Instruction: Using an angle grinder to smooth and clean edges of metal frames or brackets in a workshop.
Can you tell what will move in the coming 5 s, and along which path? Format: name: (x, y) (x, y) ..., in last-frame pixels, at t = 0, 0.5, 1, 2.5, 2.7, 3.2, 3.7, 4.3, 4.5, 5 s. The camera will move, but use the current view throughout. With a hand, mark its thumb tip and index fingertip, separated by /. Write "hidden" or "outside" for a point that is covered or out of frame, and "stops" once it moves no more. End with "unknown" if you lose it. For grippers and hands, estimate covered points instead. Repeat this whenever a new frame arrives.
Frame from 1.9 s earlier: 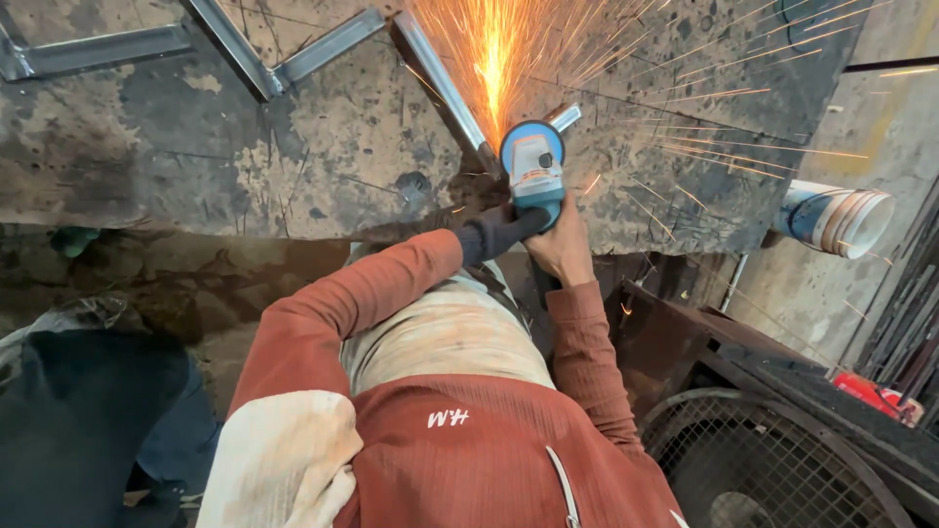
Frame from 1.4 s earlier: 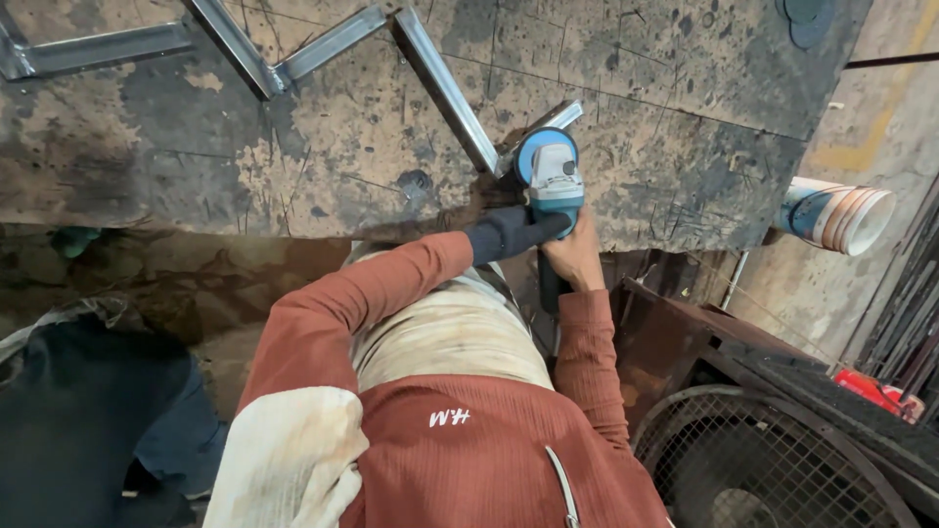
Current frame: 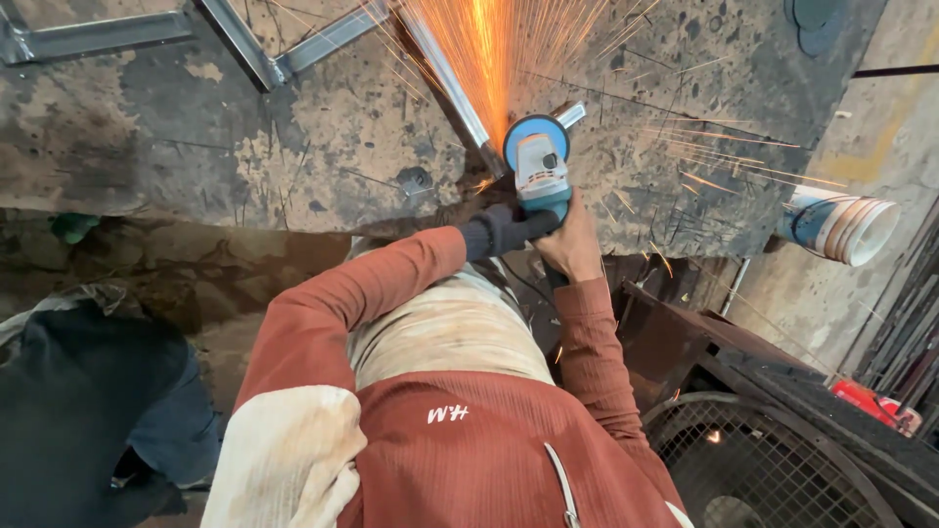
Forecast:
teal angle grinder with blue disc: (543, 189) (568, 202) (541, 233) (534, 217) (531, 219) (525, 231) (534, 221) (531, 243) (535, 239) (527, 223)
left hand: (549, 223)/(551, 210) (571, 231)/(574, 226) (549, 262)/(543, 264) (541, 253)/(545, 247) (543, 246)/(544, 244) (539, 248)/(539, 242) (540, 253)/(535, 248) (539, 271)/(533, 273) (543, 265)/(530, 269) (534, 252)/(522, 257)
right hand: (526, 224)/(555, 189) (546, 232)/(569, 207) (527, 271)/(541, 245) unknown

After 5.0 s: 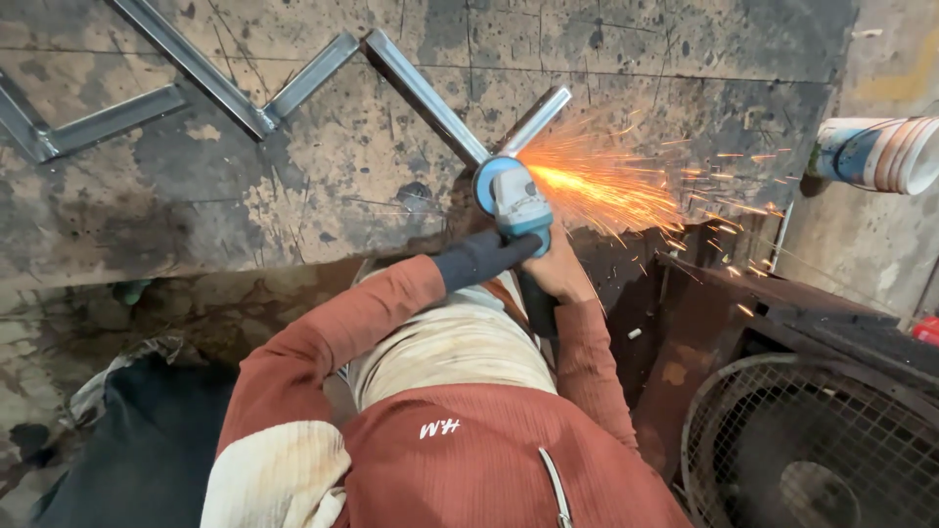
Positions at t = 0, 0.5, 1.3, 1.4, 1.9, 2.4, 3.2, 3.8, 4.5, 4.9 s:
teal angle grinder with blue disc: (524, 217) (521, 237) (526, 220) (526, 221) (526, 214) (524, 233) (532, 226) (534, 203) (542, 220) (512, 210)
left hand: (535, 245)/(527, 251) (532, 259)/(525, 265) (540, 245)/(538, 251) (540, 245)/(539, 247) (538, 246)/(532, 246) (539, 251)/(543, 242) (546, 243)/(551, 237) (544, 236)/(540, 240) (548, 248)/(542, 251) (525, 238)/(521, 245)
right hand: (513, 256)/(526, 217) (513, 270)/(524, 234) (513, 257)/(525, 229) (514, 258)/(524, 226) (513, 251)/(520, 219) (511, 260)/(518, 222) (523, 259)/(529, 232) (518, 246)/(531, 222) (521, 255)/(536, 229) (497, 243)/(508, 217)

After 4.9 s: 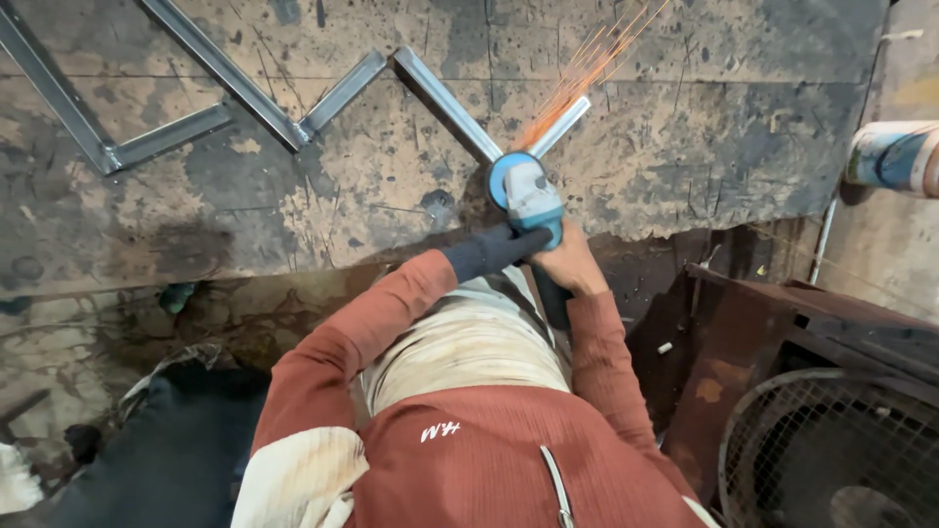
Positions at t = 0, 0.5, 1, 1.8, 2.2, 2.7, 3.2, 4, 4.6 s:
teal angle grinder with blue disc: (536, 214) (560, 249) (578, 258) (574, 269) (573, 253) (577, 245) (582, 229) (626, 280) (666, 271)
L-shaped steel tube bracket: (462, 123) (462, 123) (462, 123) (517, 195) (519, 193) (520, 195) (518, 194) (526, 197) (485, 180)
left hand: (549, 242)/(545, 250) (566, 273)/(560, 279) (498, 196)/(499, 179) (494, 211)/(500, 183) (495, 209)/(502, 181) (494, 208)/(500, 181) (494, 208)/(497, 182) (509, 212)/(502, 193) (482, 212)/(465, 204)
right hand: (521, 246)/(532, 221) (542, 282)/(557, 254) (553, 288)/(567, 272) (553, 299)/(568, 279) (556, 283)/(568, 263) (562, 275)/(577, 251) (568, 266)/(581, 239) (606, 312)/(614, 296) (645, 303)/(650, 280)

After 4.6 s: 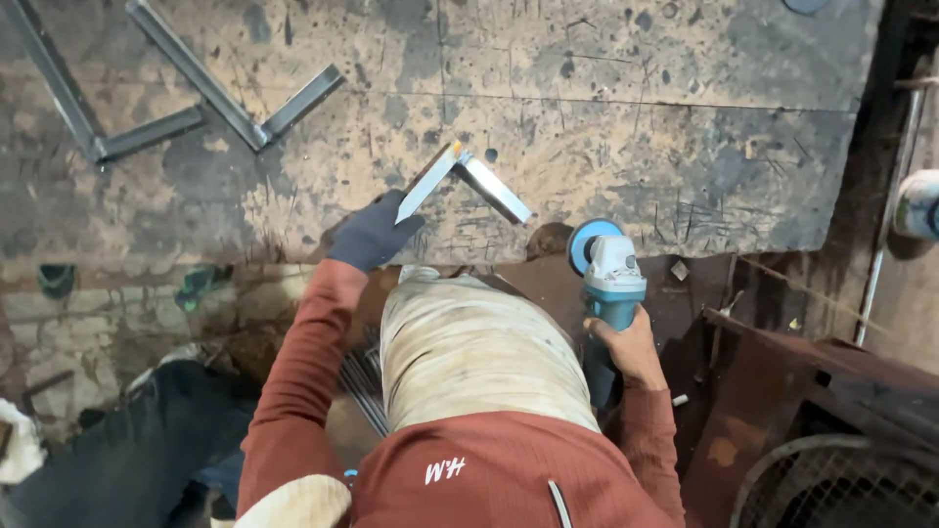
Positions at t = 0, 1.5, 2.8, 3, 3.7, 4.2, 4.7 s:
teal angle grinder with blue disc: (615, 290) (631, 310) (513, 223) (517, 216) (510, 209) (513, 199) (503, 193)
L-shaped steel tube bracket: (427, 185) (460, 115) (511, 140) stops
left hand: (421, 215)/(411, 208) (443, 125)/(442, 98) (500, 264)/(500, 266) (531, 246)/(540, 254) (530, 232)/(540, 231) (534, 226)/(542, 215) (518, 218)/(529, 208)
right hand: (590, 322)/(601, 300) (600, 336)/(605, 323) (501, 261)/(519, 238) (498, 250)/(516, 228) (492, 240)/(506, 205) (492, 230)/(511, 192) (488, 225)/(507, 190)

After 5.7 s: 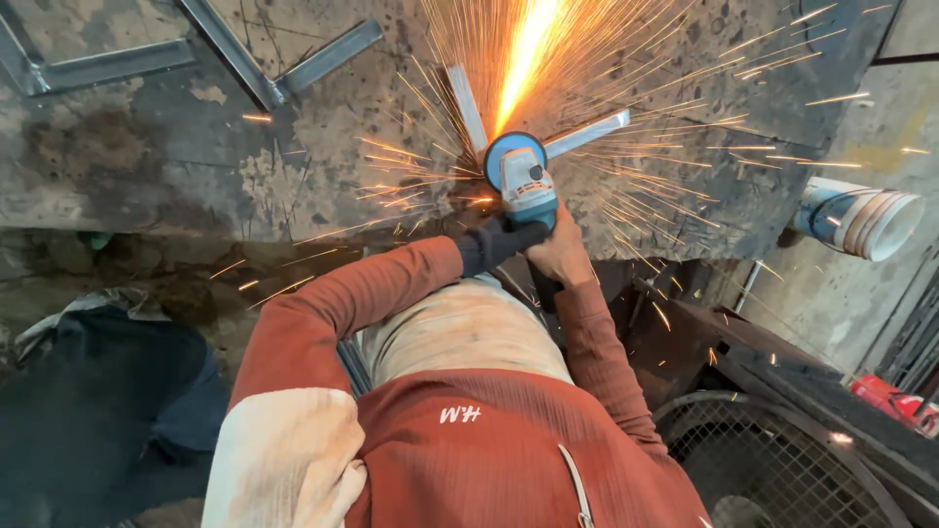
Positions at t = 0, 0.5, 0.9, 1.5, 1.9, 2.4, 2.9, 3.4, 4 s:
teal angle grinder with blue disc: (530, 199) (532, 202) (537, 205) (529, 202) (530, 195) (528, 196) (538, 201) (527, 222) (530, 218)
left hand: (540, 232)/(546, 215) (544, 231)/(550, 216) (546, 231)/(551, 218) (541, 227)/(543, 215) (538, 228)/(539, 218) (538, 228)/(540, 222) (547, 232)/(550, 222) (543, 250)/(548, 246) (547, 242)/(553, 232)
right hand: (516, 235)/(537, 192) (518, 239)/(537, 198) (517, 240)/(543, 207) (518, 234)/(541, 197) (515, 234)/(538, 196) (515, 234)/(536, 195) (522, 240)/(545, 207) (515, 261)/(526, 231) (523, 257)/(524, 219)

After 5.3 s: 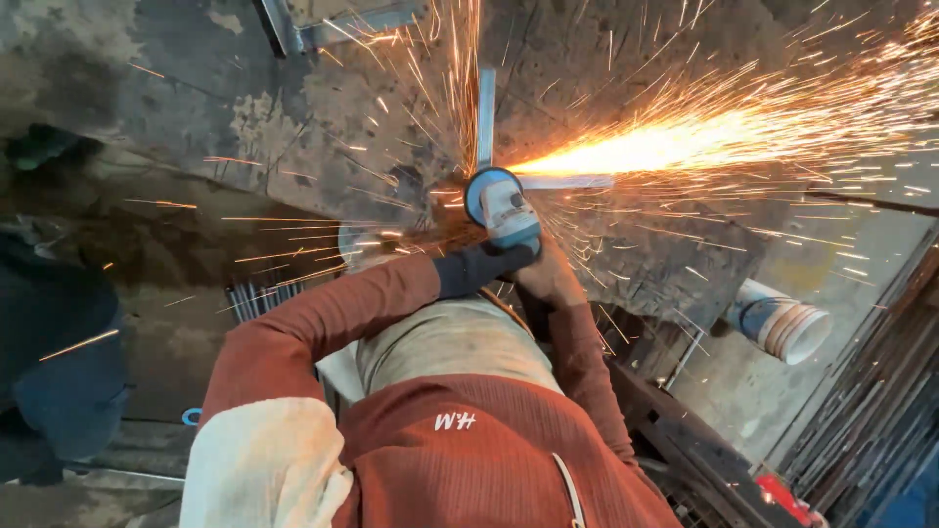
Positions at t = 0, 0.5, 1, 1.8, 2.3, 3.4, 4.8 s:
teal angle grinder with blue disc: (512, 229) (537, 229) (520, 218) (525, 227) (520, 222) (517, 227) (514, 220)
left hand: (526, 255)/(534, 245) (547, 256)/(553, 251) (537, 244)/(547, 239) (533, 245)/(542, 268) (531, 240)/(538, 262) (526, 246)/(535, 265) (521, 249)/(526, 259)
right hand: (498, 261)/(508, 227) (518, 264)/(532, 237) (507, 259)/(521, 220) (515, 268)/(526, 238) (507, 261)/(508, 230) stops

